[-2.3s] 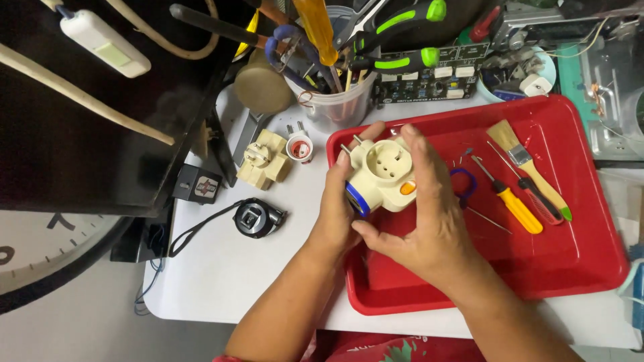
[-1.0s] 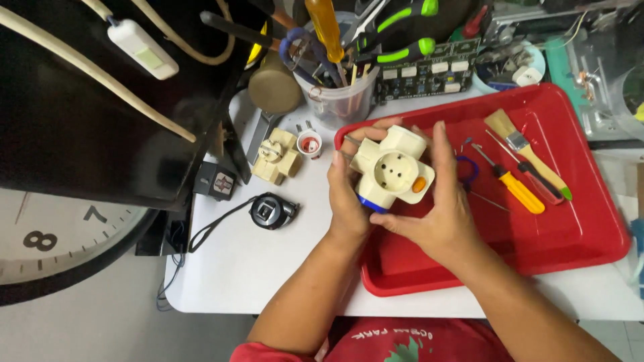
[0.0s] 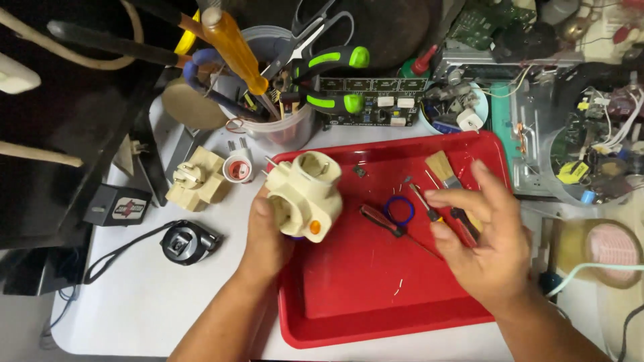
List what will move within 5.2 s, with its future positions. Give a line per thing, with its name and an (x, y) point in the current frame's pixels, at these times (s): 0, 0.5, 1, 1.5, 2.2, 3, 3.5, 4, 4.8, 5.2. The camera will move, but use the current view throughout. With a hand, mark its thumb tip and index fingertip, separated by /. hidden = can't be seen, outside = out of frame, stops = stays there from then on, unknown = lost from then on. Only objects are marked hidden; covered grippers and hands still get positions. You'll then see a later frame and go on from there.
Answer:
cream multi-socket plug adapter: (304, 195) (289, 188) (302, 221) (350, 217) (360, 200) (347, 195) (343, 198) (348, 203) (355, 204) (356, 204)
blue plastic ring: (399, 209) (399, 209) (389, 206) (451, 208) (451, 187) (412, 200) (442, 199) (427, 200) (434, 188) (430, 185)
left hand: (260, 205)/(307, 175) (236, 181)/(282, 150) (264, 198)/(339, 199) (348, 244)/(342, 183) (374, 238)/(347, 164) (362, 226)/(332, 165) (328, 197)/(333, 177) (335, 211)/(335, 178) (348, 219)/(339, 179) (349, 221)/(340, 181)
right hand: (438, 225)/(479, 167) (437, 260)/(435, 242) (406, 222)/(400, 215) (453, 225)/(457, 221) (467, 175)/(442, 193) (396, 217)/(405, 177) (462, 180)/(415, 169) (456, 190)/(402, 169) (462, 182)/(412, 158) (456, 175)/(411, 160)

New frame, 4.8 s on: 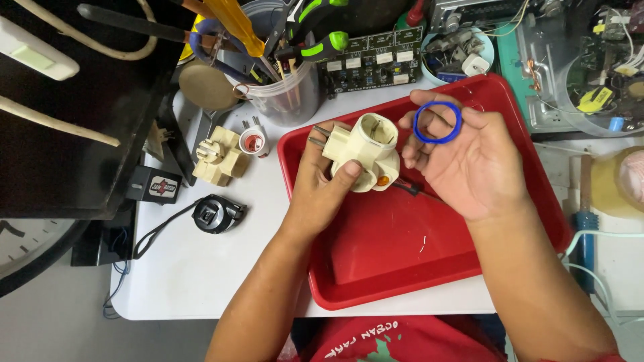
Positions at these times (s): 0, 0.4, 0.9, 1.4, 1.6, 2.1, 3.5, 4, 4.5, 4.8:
cream multi-socket plug adapter: (363, 151) (364, 151) (373, 157) (373, 156) (373, 158) (373, 162) (362, 157) (362, 160) (363, 168) (365, 169)
blue plastic ring: (438, 123) (434, 121) (430, 122) (409, 123) (405, 123) (396, 127) (380, 131) (381, 137) (377, 147) (379, 143)
left hand: (356, 163)/(347, 132) (357, 165)/(348, 134) (371, 174)/(356, 137) (375, 173)/(358, 137) (377, 175)/(358, 141) (381, 178)/(359, 145) (370, 171)/(349, 144) (365, 164)/(354, 144) (364, 161)/(358, 149) (361, 163)/(359, 149)
right hand: (466, 111)/(414, 99) (459, 106)/(413, 102) (453, 111)/(416, 100) (430, 124)/(403, 103) (425, 125)/(398, 104) (411, 132)/(391, 115) (393, 147)/(377, 111) (382, 156)/(368, 111) (382, 157)/(361, 126) (390, 159)/(365, 124)

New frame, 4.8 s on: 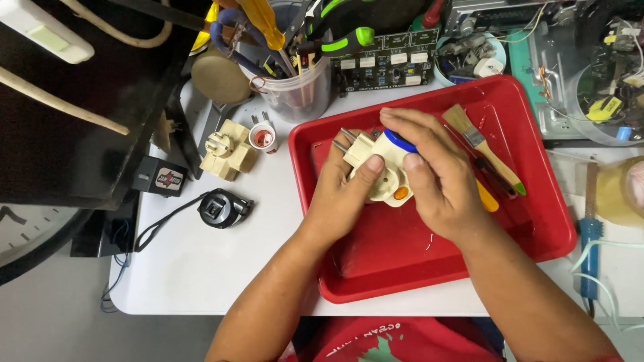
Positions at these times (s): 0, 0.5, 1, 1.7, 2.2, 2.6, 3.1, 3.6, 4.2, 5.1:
cream multi-socket plug adapter: (381, 166) (381, 166) (377, 168) (370, 167) (384, 157) (383, 159) (395, 164) (394, 172) (399, 178) (395, 166)
blue plastic ring: (399, 140) (398, 137) (393, 137) (388, 138) (413, 137) (413, 148) (395, 195) (397, 215) (405, 223) (406, 181)
left hand: (377, 160)/(373, 146) (368, 149)/(387, 146) (357, 139)/(401, 146) (348, 135)/(391, 138) (402, 192)/(368, 135) (400, 189)/(372, 139) (395, 223)/(369, 112) (400, 230)/(378, 125) (407, 245)/(383, 132) (388, 184)/(378, 128)
right hand: (411, 155)/(384, 120) (418, 150)/(388, 120) (410, 157)/(389, 118) (404, 158)/(382, 123) (436, 129)/(393, 105) (429, 135)/(374, 136) (407, 201)/(397, 136) (409, 226)/(395, 151) (425, 235)/(404, 154) (425, 172)/(388, 137)

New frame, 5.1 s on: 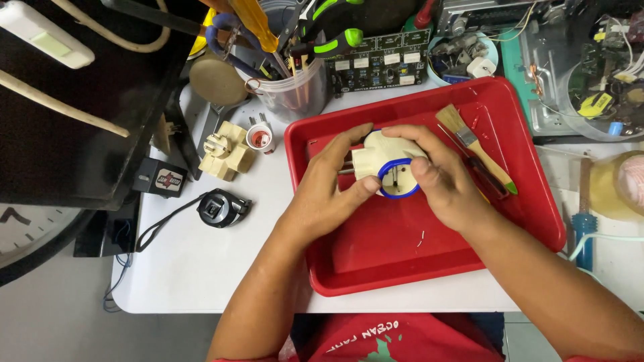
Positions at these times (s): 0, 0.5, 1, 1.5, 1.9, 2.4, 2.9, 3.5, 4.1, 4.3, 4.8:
cream multi-socket plug adapter: (388, 163) (392, 157) (386, 170) (385, 170) (383, 169) (395, 168) (390, 179) (400, 175) (403, 175) (405, 176) (402, 184)
blue plastic ring: (399, 178) (411, 163) (415, 158) (411, 158) (404, 147) (431, 145) (434, 175) (440, 159) stops
left hand: (381, 180)/(372, 126) (394, 183)/(372, 121) (406, 183)/(397, 143) (407, 182)/(400, 147) (406, 183)/(394, 144) (388, 178)/(378, 148) (343, 169)/(376, 153) (383, 194)/(381, 140) (387, 194)/(383, 137) (390, 196)/(386, 141) (396, 201)/(386, 159)
right hand: (417, 168)/(382, 136) (432, 140)/(392, 124) (421, 129)/(383, 149) (415, 138)/(386, 136) (408, 155)/(389, 133) (445, 146)/(413, 134) (425, 181)/(409, 149) (439, 164)/(416, 141) (443, 164)/(417, 142) (446, 161)/(420, 144) (452, 157)/(417, 150)

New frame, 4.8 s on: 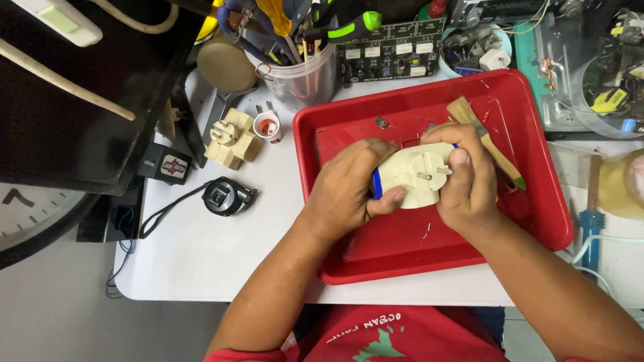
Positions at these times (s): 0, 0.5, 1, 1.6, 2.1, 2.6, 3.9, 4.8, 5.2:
cream multi-socket plug adapter: (414, 175) (401, 159) (399, 158) (358, 130) (347, 119) (355, 120) (372, 125) (382, 126) (384, 126)
blue plastic ring: (455, 147) hidden hidden (372, 91) (352, 76) (360, 81) (371, 85) (406, 102) (406, 103)
small thin metal strip: hidden hidden hidden (424, 143) (424, 143) hidden (437, 117) (433, 131) (420, 146)
left hand: (407, 192)/(397, 150) (376, 152)/(384, 141) (360, 139)/(376, 158) (333, 132)/(370, 119) (316, 118)/(346, 111) (360, 145)/(349, 108) (377, 155)/(366, 118) (397, 164)/(369, 103) (395, 162)/(369, 106)
right hand: (466, 149)/(428, 141) (441, 136)/(422, 144) (438, 129)/(419, 135) (487, 78)/(458, 81) (445, 146)/(443, 139) (416, 151)/(414, 151) (447, 122)/(449, 115) (438, 128)/(432, 118) (423, 150)/(421, 146)

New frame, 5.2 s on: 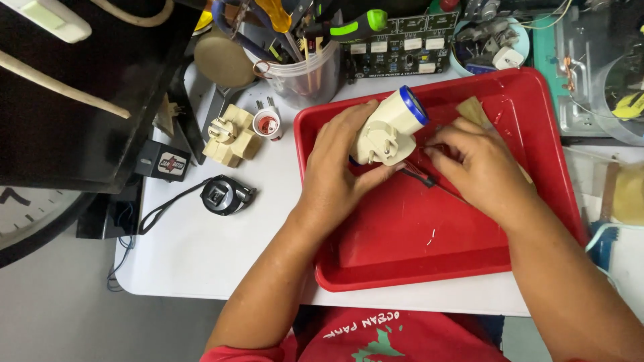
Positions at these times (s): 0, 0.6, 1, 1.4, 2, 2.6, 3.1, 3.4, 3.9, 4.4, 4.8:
cream multi-socket plug adapter: (389, 129) (348, 113) (323, 109) (307, 106) (260, 114) (272, 117) (322, 107) (352, 109) (368, 118) (377, 124) (382, 125)
blue plastic ring: (414, 105) (348, 75) (312, 62) (292, 61) hidden hidden (309, 64) (331, 75) (348, 87) (360, 93) (369, 96)
small silver screw: hidden hidden hidden hidden (324, 141) (342, 151) (357, 160) (423, 135) (412, 150) (416, 138) (397, 150)
left hand: (400, 167)/(374, 107) (369, 146)/(332, 97) (323, 137)/(333, 109) (280, 121)/(315, 91) (197, 132)/(267, 72) (213, 124)/(279, 78) (304, 122)/(303, 92) (348, 131)/(335, 95) (358, 132)/(363, 103) (363, 134)/(372, 110) (375, 139)/(376, 114)
right hand: (430, 151)/(428, 147) (436, 151)/(428, 139) (472, 114)/(479, 117) (471, 137)/(468, 133) (457, 197)/(453, 190) (338, 134)/(334, 144) (369, 160)/(369, 145) (434, 129)/(430, 117) (418, 148)/(418, 136) (423, 143)/(424, 130) (412, 143)/(410, 140)

